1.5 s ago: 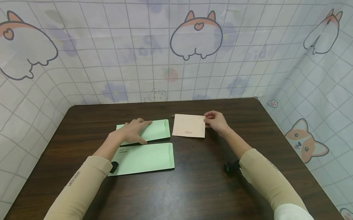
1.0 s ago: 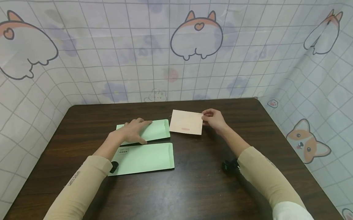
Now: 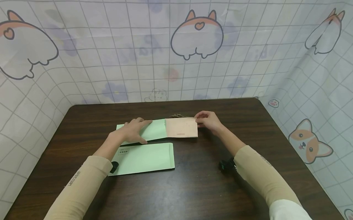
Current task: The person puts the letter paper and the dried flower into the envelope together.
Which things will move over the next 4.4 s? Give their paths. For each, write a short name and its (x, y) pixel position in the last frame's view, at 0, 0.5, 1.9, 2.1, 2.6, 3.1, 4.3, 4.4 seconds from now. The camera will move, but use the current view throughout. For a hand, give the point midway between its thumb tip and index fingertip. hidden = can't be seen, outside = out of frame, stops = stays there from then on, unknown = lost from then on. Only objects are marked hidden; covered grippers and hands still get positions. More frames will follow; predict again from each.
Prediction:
peach letter paper: (181, 128) (180, 128) (175, 127) (174, 128) (172, 128) (170, 128) hidden hidden
right hand: (194, 119) (192, 118) (183, 119) (182, 120) (177, 120) (173, 121) (168, 122) (168, 122)

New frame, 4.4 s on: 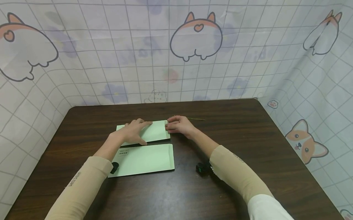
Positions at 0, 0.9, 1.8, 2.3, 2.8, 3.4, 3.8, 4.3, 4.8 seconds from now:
dried flower sprig: (179, 117) (179, 117) (179, 117) (184, 118) (183, 118) (183, 120) stops
right hand: (168, 123) (183, 124) (202, 117) (200, 118) stops

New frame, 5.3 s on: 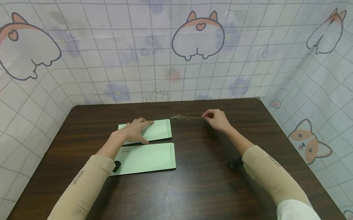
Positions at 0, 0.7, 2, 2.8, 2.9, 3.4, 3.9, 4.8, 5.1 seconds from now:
dried flower sprig: (185, 117) (180, 124) (172, 125) (171, 126) (170, 126) (169, 126) hidden hidden hidden
right hand: (202, 118) (197, 122) (182, 123) (176, 124) (175, 124) (172, 123) (169, 122) stops

